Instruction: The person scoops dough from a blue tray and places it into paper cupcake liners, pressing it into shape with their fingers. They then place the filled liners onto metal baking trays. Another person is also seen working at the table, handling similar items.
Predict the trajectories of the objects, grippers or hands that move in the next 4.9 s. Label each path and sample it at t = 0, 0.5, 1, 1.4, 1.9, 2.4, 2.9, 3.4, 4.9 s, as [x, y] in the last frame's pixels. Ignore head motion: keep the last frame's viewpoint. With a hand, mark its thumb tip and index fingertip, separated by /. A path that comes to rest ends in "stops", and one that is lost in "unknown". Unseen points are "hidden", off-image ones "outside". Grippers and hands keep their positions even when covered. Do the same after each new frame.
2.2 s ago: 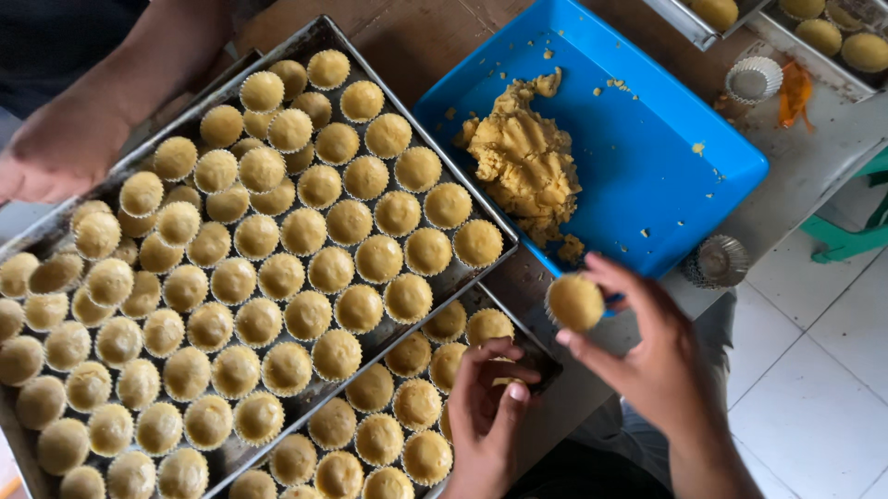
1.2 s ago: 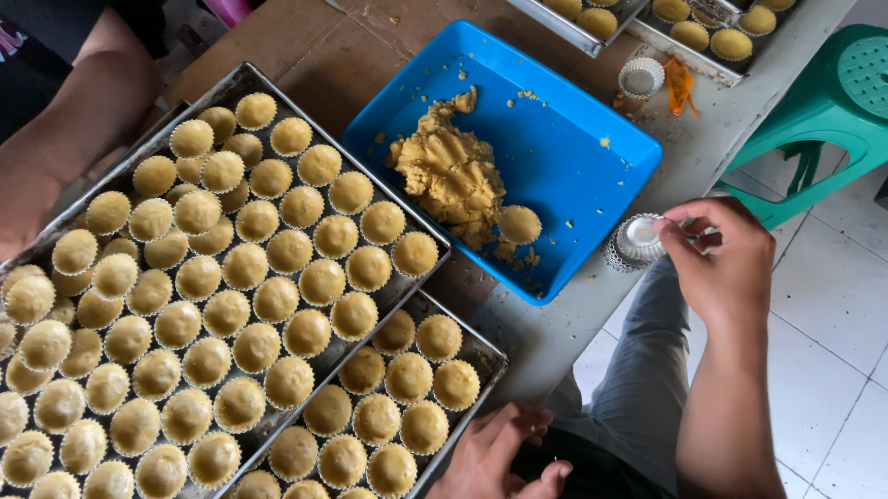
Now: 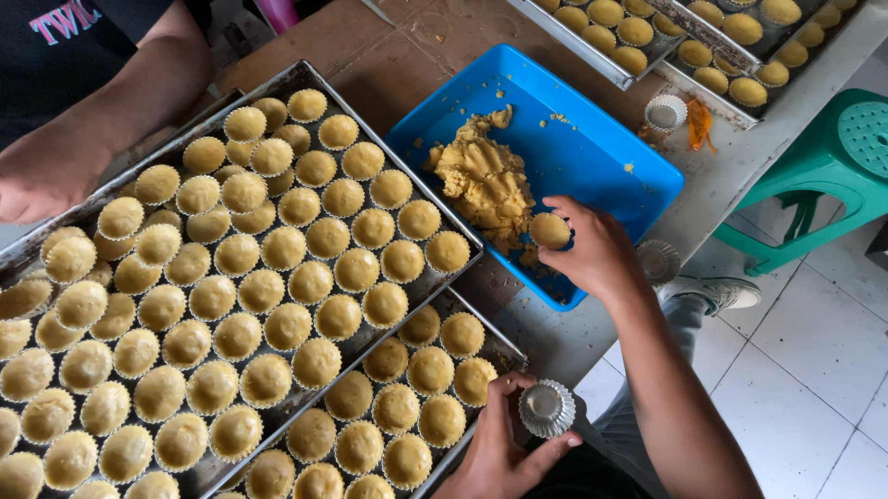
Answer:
dough-lined fluted tart mold: [549, 230] [562, 208] stops
fluted metal tart mold: [547, 408] [540, 402] [539, 401] [539, 402] [541, 402] [541, 401] [540, 403] [533, 399] [504, 378]
small piece of yellow dough: hidden hidden hidden [534, 252] [552, 241] [550, 259] [548, 282] [524, 386] [504, 374]
left hand: [574, 440]/[531, 386] [569, 435]/[526, 378] [565, 434]/[525, 375] [564, 433]/[522, 375] [567, 435]/[527, 377] [567, 433]/[526, 376] [565, 434]/[524, 378] [551, 425]/[521, 373] [479, 373]/[498, 345]
right hand: [540, 251]/[544, 201] [527, 254]/[518, 250] [503, 241]/[511, 230] [548, 236]/[526, 233] [561, 239]/[541, 234] [544, 274]/[524, 252] [554, 285]/[539, 268] [542, 404]/[524, 389] [527, 316]/[530, 307]

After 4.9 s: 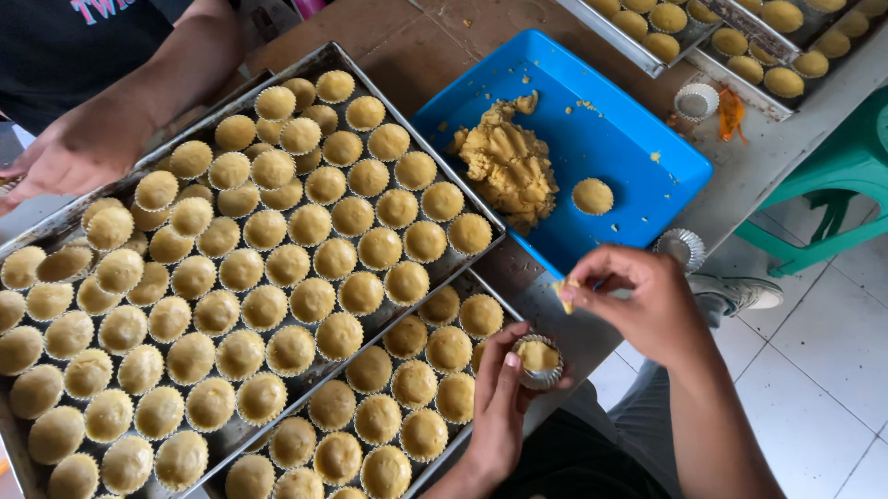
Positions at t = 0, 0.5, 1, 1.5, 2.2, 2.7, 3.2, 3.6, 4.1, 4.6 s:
fluted metal tart mold: [536, 360] [539, 353] [545, 371] [560, 374] [556, 378] [557, 370] [563, 365] [555, 381] [579, 387] [573, 415]
small piece of yellow dough: [537, 356] [538, 349] [546, 370] [561, 373] [557, 375] [558, 367] [566, 362] [559, 380] [580, 386] [577, 418]
left hand: [512, 354]/[530, 328] [530, 359]/[533, 323] [542, 361]/[548, 339] [563, 379]/[555, 343] [564, 377]/[555, 361] [563, 371]/[553, 345] [564, 372]/[563, 342] [552, 365]/[557, 365] [587, 395]/[580, 367] [571, 403]/[576, 396]
right hand: [563, 298]/[567, 290] [564, 374]/[549, 359] [556, 374]/[554, 344] [564, 366]/[559, 357] [563, 370]/[560, 356] [561, 360]/[572, 376] [563, 366]/[577, 365] [561, 380]/[577, 378] [585, 375]/[600, 389] [579, 413]/[581, 403]

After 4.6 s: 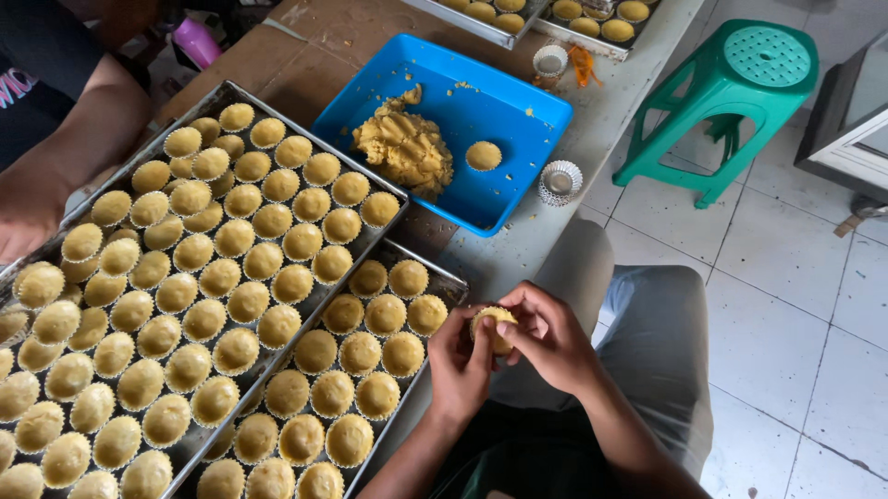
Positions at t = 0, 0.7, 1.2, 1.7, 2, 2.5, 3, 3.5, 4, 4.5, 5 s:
fluted metal tart mold: [494, 330] [468, 302] [434, 273] [424, 278] [429, 279] [429, 277] [426, 279] [421, 281] [415, 284] [411, 283] [425, 284]
small piece of yellow dough: [494, 328] [468, 300] [433, 272] [423, 277] [429, 279] [429, 276] [426, 278] [421, 281] [415, 282] [409, 282] [424, 283]
left hand: [488, 318]/[495, 315] [453, 295]/[464, 273] [421, 265]/[430, 261] [412, 271]/[413, 282] [417, 268]/[420, 271] [419, 272]/[424, 266] [420, 273]/[424, 276] [416, 273]/[418, 273] [407, 277]/[402, 276] [409, 272]/[397, 279] [417, 274]/[405, 286]
right hand: [496, 325]/[499, 318] [477, 295]/[479, 283] [431, 264]/[449, 267] [421, 266]/[426, 265] [428, 272]/[429, 270] [420, 266]/[424, 269] [419, 271]/[420, 266] [414, 269]/[418, 271] [428, 242]/[419, 243] [409, 277]/[412, 274] [451, 176]/[440, 173]

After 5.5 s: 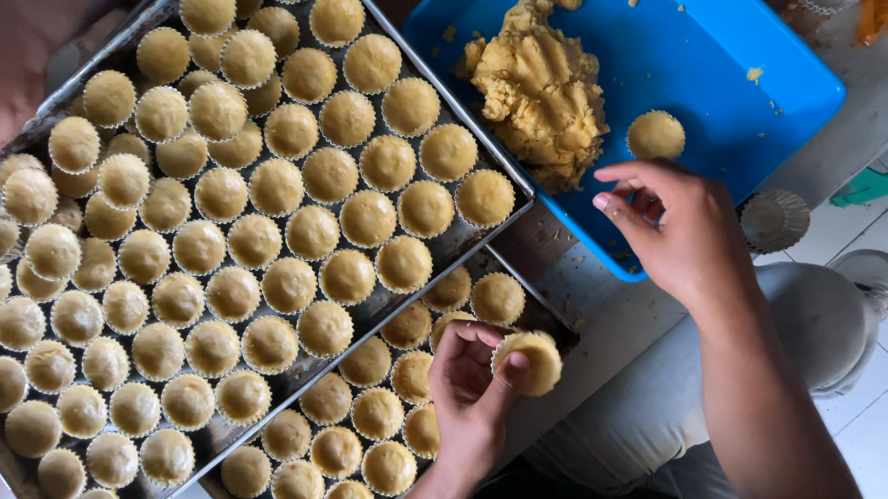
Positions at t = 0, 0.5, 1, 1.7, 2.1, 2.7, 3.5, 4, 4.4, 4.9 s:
fluted metal tart mold: [527, 363] [523, 353] [515, 349] [510, 354] [511, 361] [513, 361] [518, 359] [505, 352] [503, 360] [508, 362]
small piece of yellow dough: [529, 362] [523, 353] [515, 346] [510, 352] [511, 360] [513, 360] [517, 359] [505, 350] [503, 359] [508, 360]
left hand: [518, 354]/[498, 348] [522, 354]/[495, 348] [514, 347]/[492, 332] [512, 349]/[490, 323] [514, 350]/[492, 341] [516, 349]/[493, 341] [519, 351]/[498, 340] [508, 345]/[497, 326] [506, 347]/[488, 337] [510, 348]/[494, 342]
right hand: [600, 199]/[597, 177] [517, 327]/[515, 329] [586, 252]/[612, 266] [588, 215]/[613, 225] [598, 225]/[617, 223] [595, 222]/[608, 178] [517, 337]/[511, 330] [546, 316]/[542, 342] [568, 303]/[607, 293] [611, 221]/[615, 166]

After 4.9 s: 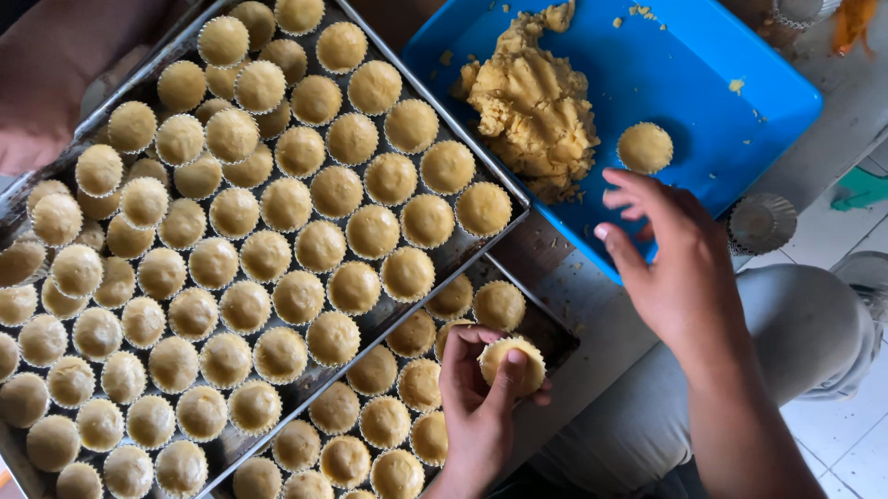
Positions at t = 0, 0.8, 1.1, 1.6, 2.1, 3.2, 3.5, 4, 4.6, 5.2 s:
small piece of yellow dough: [512, 365] [509, 356] [507, 364] [513, 364] [516, 363] [530, 368] [522, 367] [519, 365] [520, 364] [507, 359]
left hand: [514, 352]/[498, 347] [519, 354]/[489, 332] [519, 353]/[501, 343] [516, 353]/[499, 337] [522, 354]/[489, 329] [540, 364]/[507, 336] [526, 354]/[501, 352] [519, 352]/[495, 354] [520, 357]/[500, 339] [505, 361]/[491, 341]
right hand: [605, 226]/[606, 175] [551, 325]/[533, 324] [524, 358]/[512, 346] [610, 215]/[631, 220] [557, 285]/[544, 257] [573, 351]/[566, 347] [561, 193]/[635, 183] [587, 189]/[600, 196] [552, 351]/[532, 340] [539, 360]/[526, 337]

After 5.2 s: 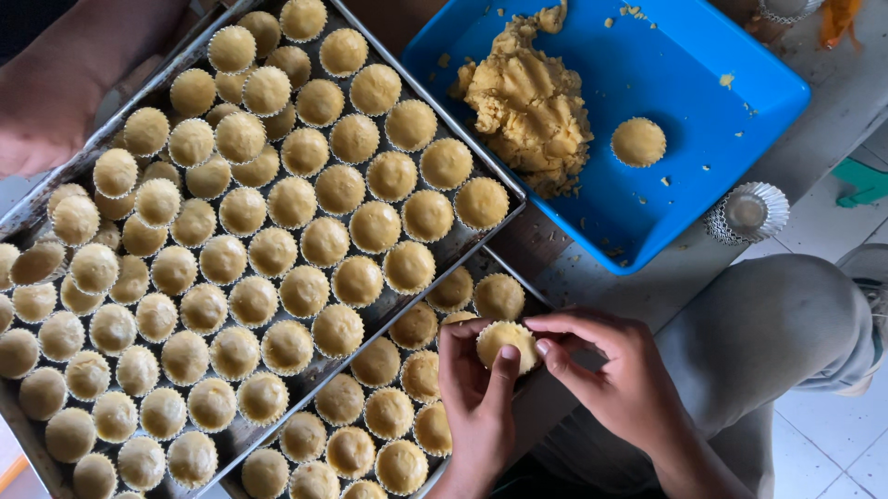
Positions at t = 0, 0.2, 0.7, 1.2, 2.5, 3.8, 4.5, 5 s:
fluted metal tart mold: [508, 348] [507, 346] [518, 331] [515, 331] [513, 354] stops
small piece of yellow dough: [508, 347] [507, 344] [518, 331] [512, 331] [513, 354] stops
left hand: [506, 348]/[492, 330] [501, 346]/[492, 328] [487, 363]/[502, 299] [494, 362]/[501, 302] [504, 337]/[521, 325] [490, 376]/[506, 326] stops
right hand: [539, 346]/[527, 325] [551, 337]/[529, 326] [552, 339]/[544, 317] [526, 310]/[532, 321] [574, 202]/[576, 192] [496, 355]/[496, 314] [491, 360]/[496, 318] [497, 366]/[501, 313]

